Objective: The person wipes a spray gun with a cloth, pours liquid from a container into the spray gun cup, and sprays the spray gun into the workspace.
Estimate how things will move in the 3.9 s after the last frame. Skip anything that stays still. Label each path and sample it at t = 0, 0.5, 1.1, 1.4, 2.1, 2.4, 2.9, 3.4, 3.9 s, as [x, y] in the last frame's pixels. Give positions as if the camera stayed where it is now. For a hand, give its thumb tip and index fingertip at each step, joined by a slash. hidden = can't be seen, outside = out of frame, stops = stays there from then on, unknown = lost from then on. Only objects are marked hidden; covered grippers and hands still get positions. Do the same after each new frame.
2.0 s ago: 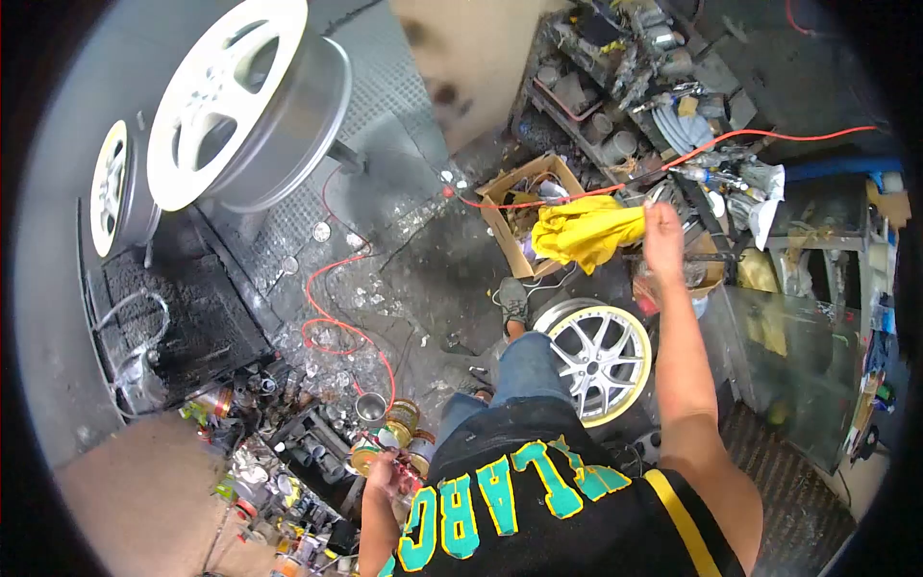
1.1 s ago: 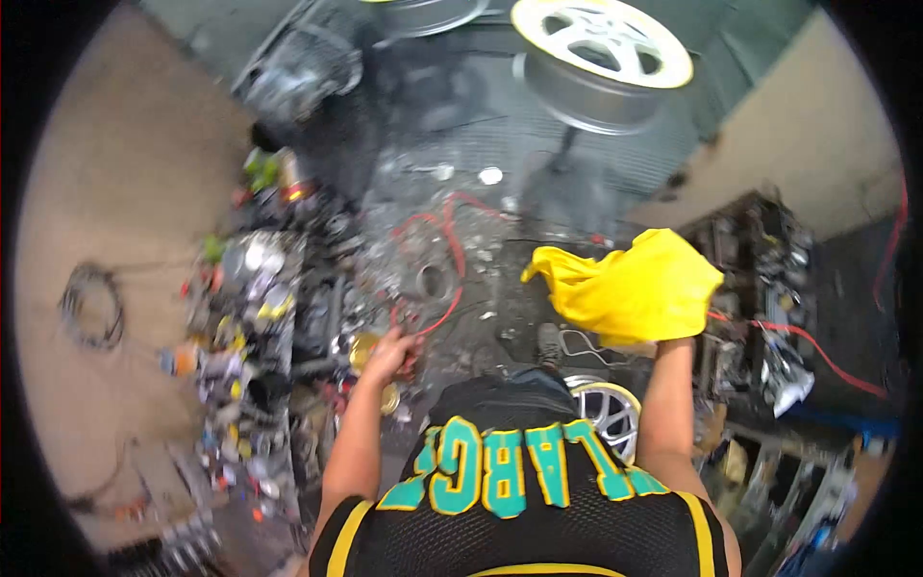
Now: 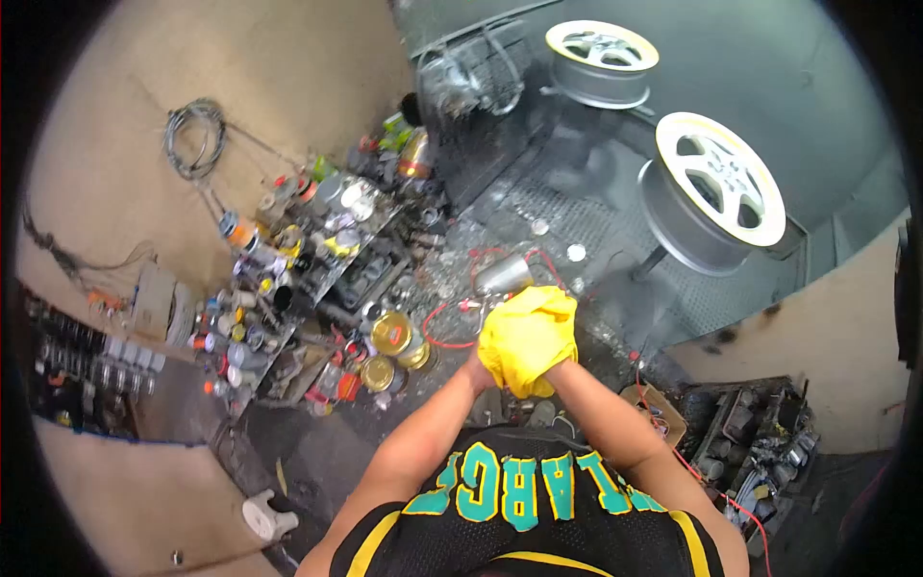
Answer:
yellow cloth: [528, 339] [508, 342] [499, 355] [514, 347] [490, 344] [501, 350] [491, 365] [544, 339] [522, 372]
metal spray gun with cup: [493, 286] [520, 290] [517, 307] [564, 313] [485, 309] [506, 307] [483, 327] [499, 372] [485, 373]
left hand: [499, 320]/[527, 319] [491, 344]/[496, 316] [473, 305]/[483, 293] [428, 330]/[437, 317] [394, 268]/[442, 266] [442, 309]/[469, 309] [477, 305]/[498, 309] [472, 359]/[488, 347] [466, 361]/[485, 353]
right hand: [503, 323]/[497, 324] [501, 334]/[494, 329] [473, 346]/[470, 334] [544, 338]/[535, 327] [475, 344]/[473, 330] [481, 353]/[480, 340] [466, 370]/[467, 359] [507, 336]/[513, 307] [507, 381]/[500, 353]

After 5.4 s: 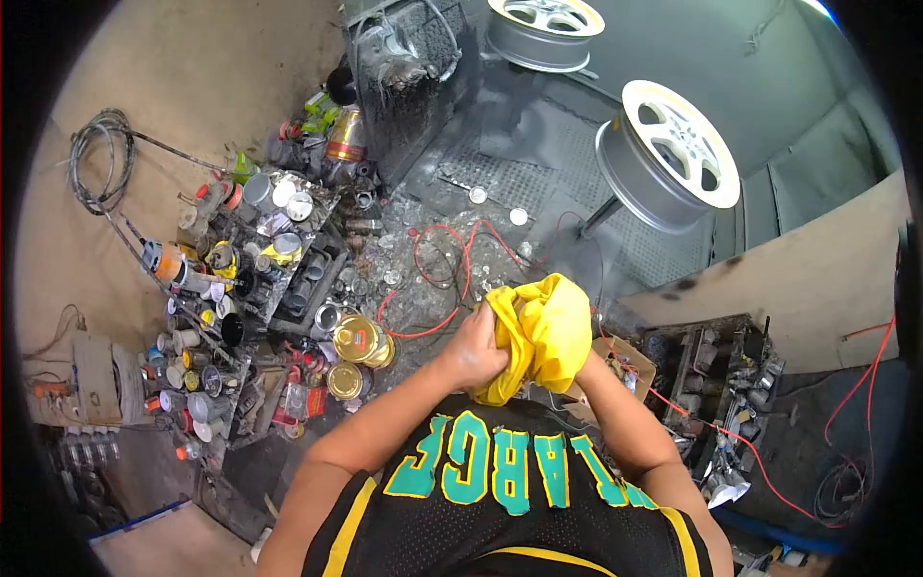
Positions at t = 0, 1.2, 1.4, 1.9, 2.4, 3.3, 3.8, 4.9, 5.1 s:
yellow cloth: [537, 335] [526, 377] [493, 375] [517, 371] [506, 346] [515, 349] [533, 337] [527, 324] [515, 316]
metal spray gun with cup: hidden [514, 351] [521, 366] [484, 362] [489, 316] [504, 315] [500, 310] [494, 286] [462, 271]
left hand: [516, 340]/[510, 298] [496, 376]/[516, 330] [491, 379]/[510, 347] [450, 343]/[458, 356] [449, 297]/[445, 293] [438, 317]/[447, 305] [455, 335]/[441, 318] [504, 330]/[507, 310] [442, 302]/[461, 291]
right hand: [519, 335]/[517, 313] [540, 392]/[517, 376] [520, 401]/[503, 388] [502, 376]/[506, 372] [507, 345]/[510, 328] [556, 305]/[547, 304] [526, 339]/[538, 316] [531, 306]/[534, 288] [594, 279]/[573, 263]

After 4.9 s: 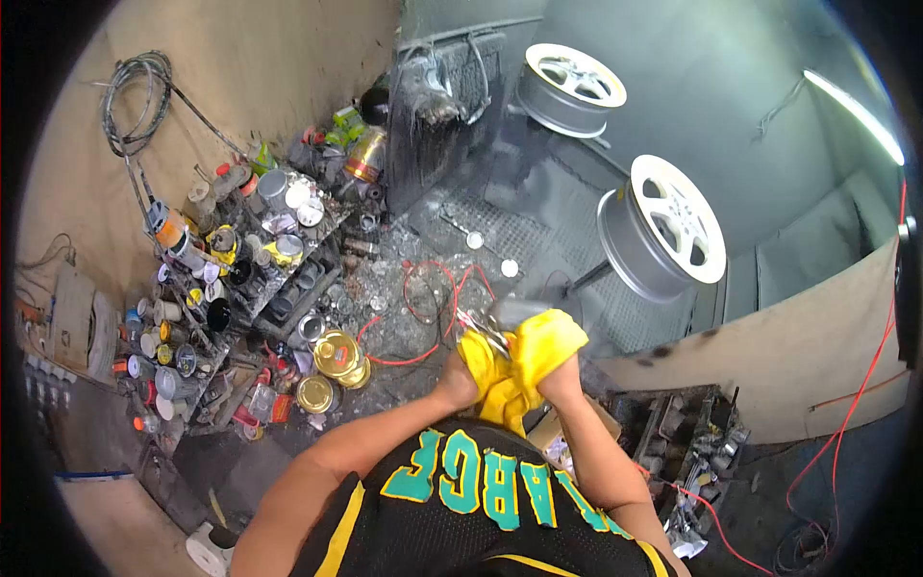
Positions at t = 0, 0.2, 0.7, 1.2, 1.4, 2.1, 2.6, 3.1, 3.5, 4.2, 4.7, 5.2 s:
yellow cloth: [522, 361] [514, 354] [518, 355] [489, 386] [513, 343] [453, 395] [479, 401] [446, 393] [490, 379] [450, 360] [472, 350] [514, 373]
metal spray gun with cup: [498, 322] [470, 304] [455, 323] [472, 335] [444, 318] [492, 358] [499, 344] [496, 347] [465, 331] [572, 361] [627, 382] [645, 424]
left hand: [499, 363]/[504, 346] [447, 329]/[466, 322] [449, 338]/[472, 325] [435, 348]/[451, 335] [410, 329]/[425, 320] [464, 368]/[476, 369] [466, 367]/[480, 362] [468, 355]/[479, 356] [450, 319]/[478, 324] [558, 366]/[559, 358] [601, 385]/[607, 377] [634, 410]/[637, 400]
right hand: [528, 345]/[534, 329] [589, 327]/[572, 311] [571, 315]/[550, 300] [514, 345]/[511, 324] [600, 316]/[584, 309] [519, 399]/[508, 380] [530, 384]/[504, 354] [503, 385]/[504, 362] [591, 374]/[595, 354] [595, 377]/[581, 385] [626, 419]/[620, 414] [641, 428]/[633, 424]

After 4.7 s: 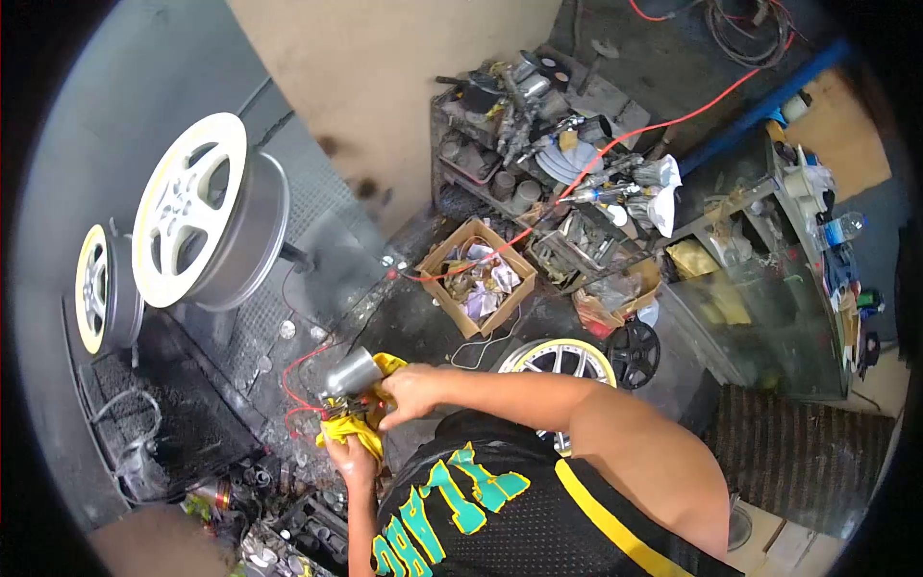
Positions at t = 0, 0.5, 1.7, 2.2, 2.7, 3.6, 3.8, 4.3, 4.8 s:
yellow cloth: [353, 428] [379, 378] [474, 304] stops
metal spray gun with cup: [346, 389] [416, 342] [517, 278] [348, 364] [346, 438] [418, 405] [394, 407] [387, 365] [389, 331]
red air hose: [293, 392] [293, 392] [293, 392] [293, 392] [293, 392] [355, 411] [348, 421] [376, 460] [321, 469]
left hand: [348, 428]/[340, 414] [385, 380]/[373, 370] [422, 378]/[411, 359] [402, 515]/[404, 505] [405, 516]/[406, 515] [345, 482]/[345, 478] [310, 493]/[309, 488] [281, 567]/[268, 544] outside/[243, 570]
right hand: [386, 424]/[390, 397] [417, 361]/[412, 361] [511, 270]/[509, 273] [343, 361]/[340, 367] [371, 452]/[366, 447] [431, 424]/[435, 418] [410, 424]/[412, 420] [412, 383]/[410, 376] [412, 357]/[395, 345]

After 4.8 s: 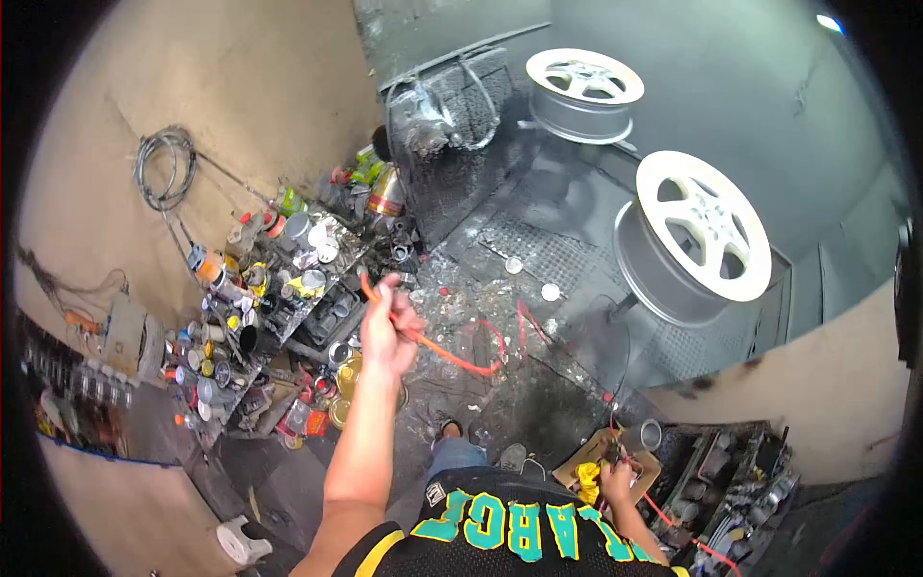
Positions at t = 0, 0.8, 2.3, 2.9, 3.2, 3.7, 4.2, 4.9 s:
metal spray gun with cup: [629, 446] [635, 413] [519, 240] [466, 171] [458, 175] [467, 164] [461, 248] [475, 298]
red air hose: [476, 366] [473, 412] [539, 403] [501, 353] [510, 323] [504, 294] [473, 313] [490, 323]
left hand: [384, 291]/[399, 285] [384, 303]/[407, 297] [502, 387]/[516, 408] [428, 380]/[430, 370] [409, 406]/[415, 416] [422, 399]/[427, 408] [399, 394]/[400, 398] [349, 377]/[356, 376]
right hand: [607, 467]/[614, 450] [612, 429]/[623, 408] [503, 252]/[501, 245] [457, 194]/[462, 175] [449, 200]/[454, 182] [461, 187]/[456, 180] [464, 265]/[459, 256] [475, 326]/[477, 318]

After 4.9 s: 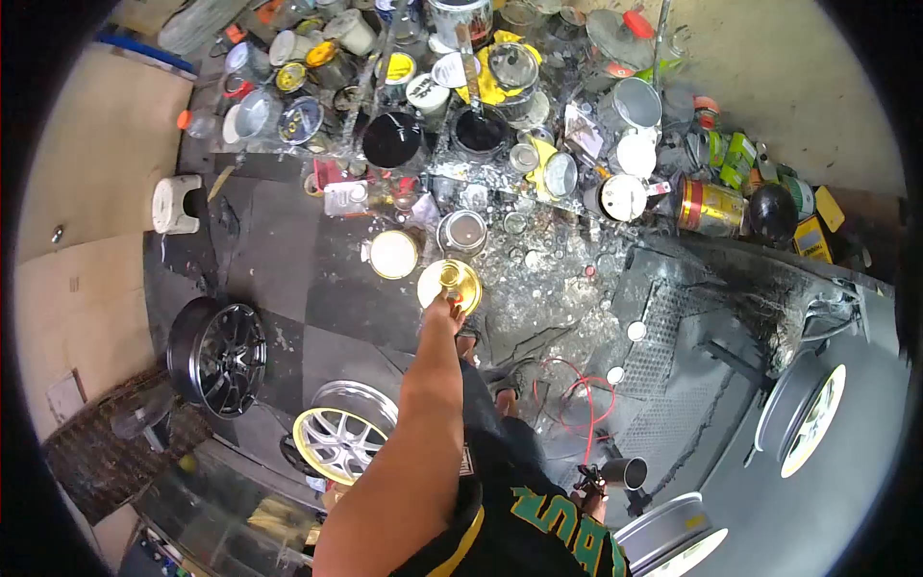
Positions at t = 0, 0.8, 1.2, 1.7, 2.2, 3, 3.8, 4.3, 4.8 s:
metal spray gun with cup: [603, 477] [606, 465] [612, 455] [606, 478] [638, 527] [630, 515] [639, 444] [734, 433] [755, 475]
red air hose: [577, 404] [595, 427] [644, 483] [659, 514] [668, 548] hidden [606, 465] [608, 459] [597, 434]
green and white can with gold top: [448, 288] [457, 315] [494, 400] [722, 470] [755, 513] [742, 542] [449, 440] [440, 382] [440, 302]
left hand: [444, 289]/[451, 298] [456, 315]/[461, 323] [501, 422]/[506, 406] [669, 497]/[676, 504] [681, 534]/[682, 549] [672, 547]/[678, 555] [472, 432]/[452, 422] [462, 377]/[447, 365] [458, 317]/[444, 298]
right hand: [573, 496]/[582, 484] [578, 483]/[592, 466] [588, 480]/[600, 460] [588, 507]/[603, 476] [615, 556]/[619, 526] [608, 539]/[610, 520] [619, 458]/[625, 442] [711, 434]/[714, 429] [734, 474]/[742, 462]

